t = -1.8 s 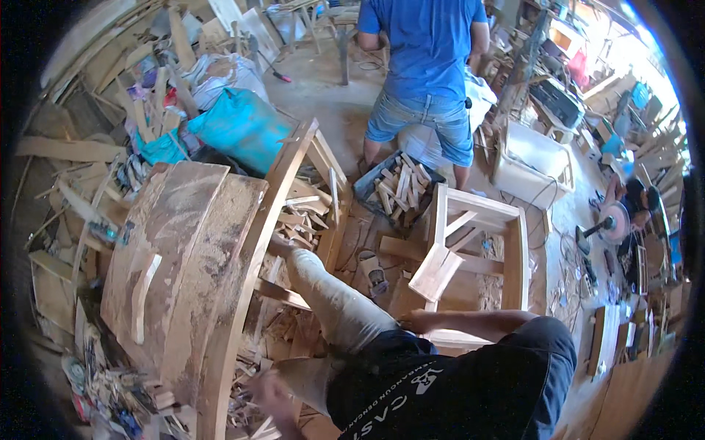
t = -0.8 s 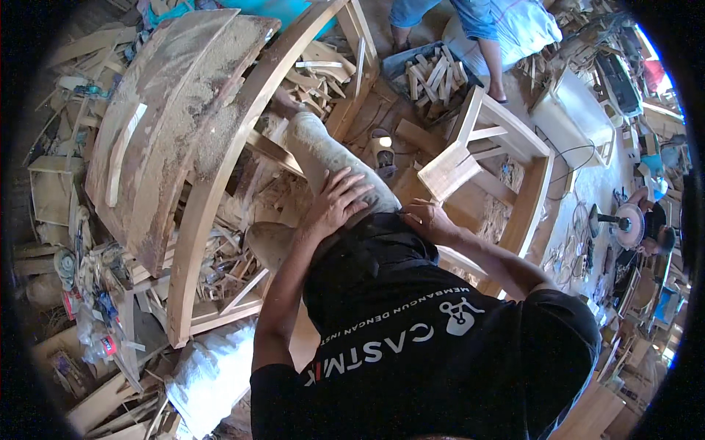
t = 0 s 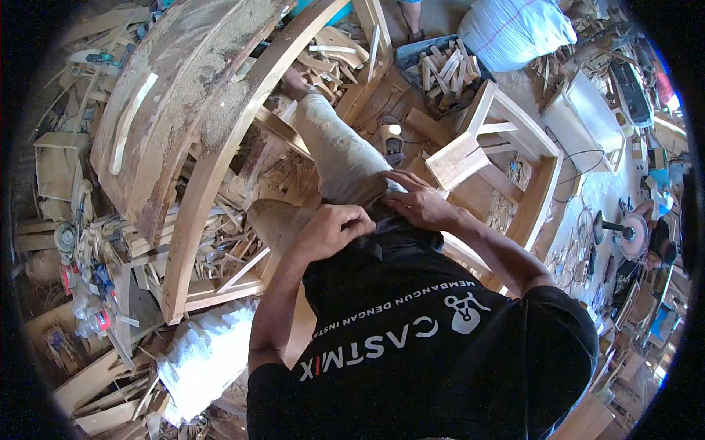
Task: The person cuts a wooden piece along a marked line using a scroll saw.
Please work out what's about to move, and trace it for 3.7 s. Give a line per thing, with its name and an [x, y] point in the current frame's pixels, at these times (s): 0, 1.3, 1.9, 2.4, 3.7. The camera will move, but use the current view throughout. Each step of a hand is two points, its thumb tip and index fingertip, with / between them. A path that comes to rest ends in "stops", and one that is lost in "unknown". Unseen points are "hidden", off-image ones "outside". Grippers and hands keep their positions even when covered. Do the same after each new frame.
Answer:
left hand: [369, 223]/[360, 225] [348, 176]/[348, 172] [332, 155]/[332, 151] [306, 165]/[303, 161] [221, 192]/[236, 178]
right hand: [393, 210]/[385, 202] [372, 192]/[374, 183] [422, 130]/[414, 129] [324, 111]/[319, 110] [307, 87]/[288, 84]

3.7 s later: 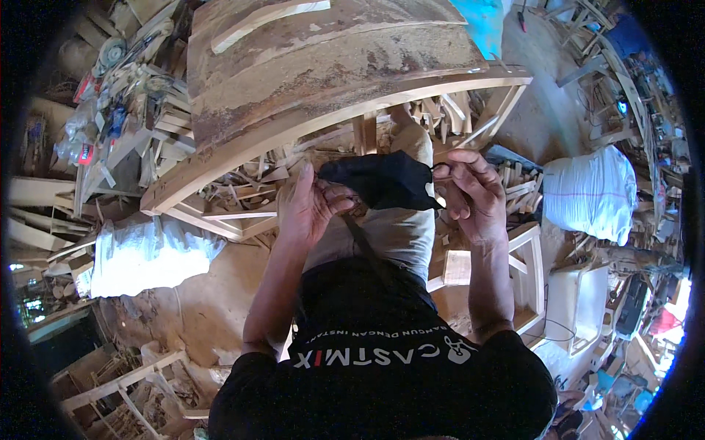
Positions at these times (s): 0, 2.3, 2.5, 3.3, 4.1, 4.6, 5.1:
curved wooden strip: [268, 16] [268, 16] [268, 16] [268, 16] [279, 25] [279, 20] [278, 19]
right hand: [460, 169]/[451, 152] [509, 439]/outside [565, 424]/[544, 439] [394, 102]/[383, 86] [250, 22]/[259, 7] [241, 24]/outside [246, 21]/outside

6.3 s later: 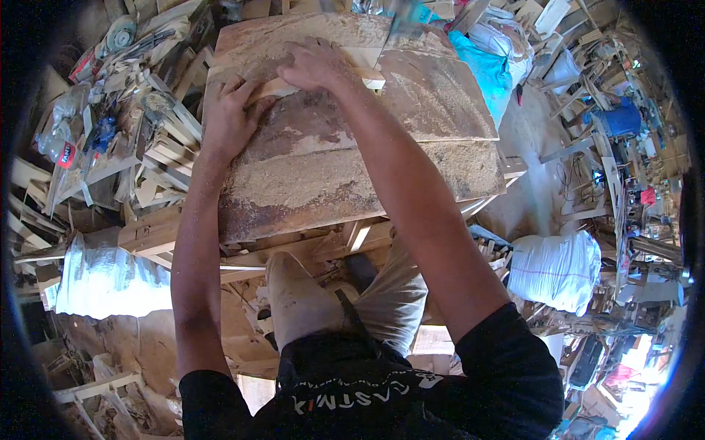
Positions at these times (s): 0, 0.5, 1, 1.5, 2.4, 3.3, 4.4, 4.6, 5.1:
curved wooden strip: [317, 80] [317, 80] [318, 78] [317, 74] [313, 73] [315, 73] [288, 57] [268, 73] [316, 142]
left hand: [268, 100]/[261, 82] [268, 98]/[260, 81] [269, 99]/[262, 80] [269, 99]/[261, 83] [264, 98]/[258, 81] [266, 98]/[260, 79] [250, 85]/[246, 69] [237, 94]/[229, 73] [286, 147]/[291, 109]
right hand: [280, 72]/[292, 42] [278, 70]/[285, 40] [280, 69]/[287, 40] [280, 69]/[285, 40] [275, 71]/[282, 39] [278, 68]/[281, 41] [251, 85]/[247, 55] [278, 160]/[266, 120] [426, 255]/[424, 238]

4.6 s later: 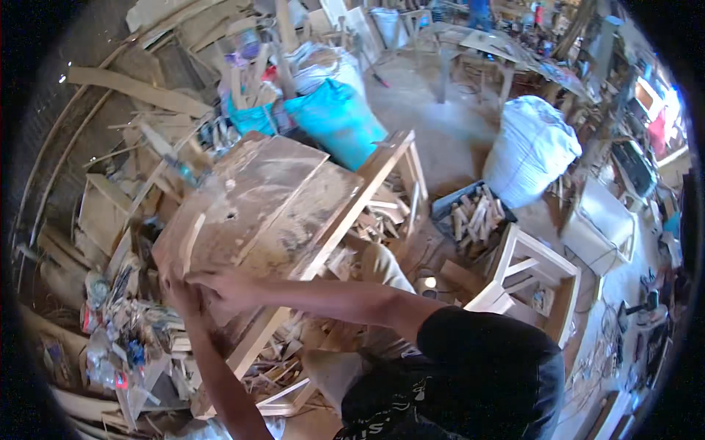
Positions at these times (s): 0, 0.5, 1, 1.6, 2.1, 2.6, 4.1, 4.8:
curved wooden strip: [189, 251] [229, 269] [223, 269] [218, 246] [216, 237] [215, 235] stops
left hand: [185, 275]/[171, 267] [221, 284]/[205, 263] [207, 291]/[193, 279] [200, 269]/[190, 259] [196, 261]/[186, 251] [195, 259]/[185, 250] [194, 256]/[185, 246] [192, 254]/[184, 244]
right hand: [216, 294]/[194, 280] [350, 274]/[333, 265] [254, 298]/[233, 291] [196, 250]/[192, 231] [193, 240]/[192, 224] [192, 240]/[191, 225] [193, 237]/[194, 225] [190, 238]/[189, 221]

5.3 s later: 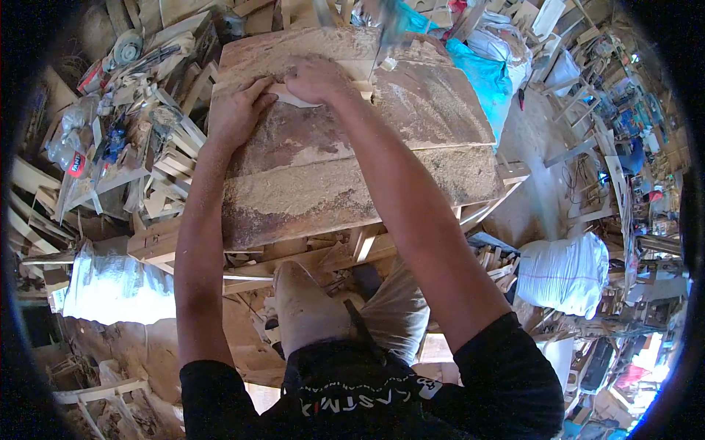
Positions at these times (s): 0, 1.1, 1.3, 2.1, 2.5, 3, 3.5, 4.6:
curved wooden strip: [319, 93] [313, 95] [312, 95] [300, 98] [302, 97] [301, 95] [309, 94] [289, 76]
left hand: [272, 95]/[269, 79] [267, 97]/[263, 81] [266, 97]/[262, 82] [259, 102]/[257, 87] [259, 101]/[257, 87] [261, 101]/[259, 86] [266, 99]/[264, 84] [248, 93]/[246, 80]
right hand: [284, 77]/[293, 56] [285, 81]/[288, 51] [282, 82]/[284, 54] [278, 84]/[277, 56] [275, 84]/[275, 60] [276, 85]/[278, 59] [278, 83]/[282, 57] [275, 123]/[274, 88]

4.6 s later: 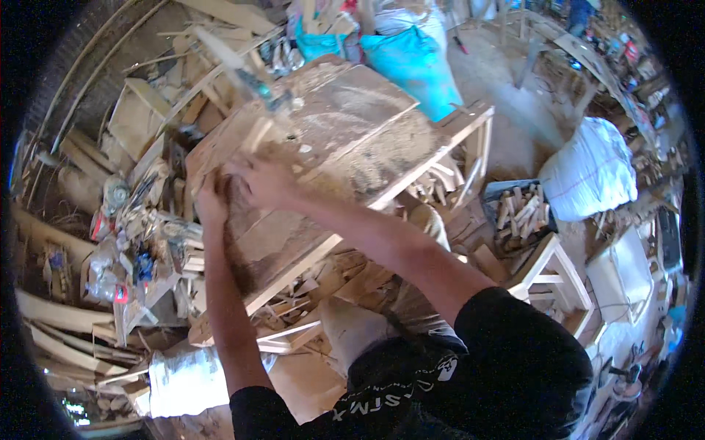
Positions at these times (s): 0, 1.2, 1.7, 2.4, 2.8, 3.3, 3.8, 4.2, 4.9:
curved wooden strip: [245, 148] [488, 295] [545, 225] hidden hidden hidden hidden hidden hidden
rectangular wooden board: hidden [534, 303] [534, 303] [521, 299] [515, 299] [513, 255] [363, 214] [322, 232] [304, 218]
left hand: [223, 176]/[216, 167] [519, 411]/[515, 420] [510, 344]/[514, 344] [594, 284]/[590, 303] [533, 381]/[536, 388] [463, 365]/[472, 356] [315, 248]/[305, 233] [371, 273]/[351, 250] [278, 198]/[261, 177]
right hand: [248, 188]/[235, 164] [486, 292]/[482, 295] [538, 236]/[537, 237] [489, 306]/[506, 331] [484, 312]/[502, 316] [515, 262]/[512, 255] [408, 189]/[403, 184] [401, 175]/[407, 151] [358, 257]/[350, 221]

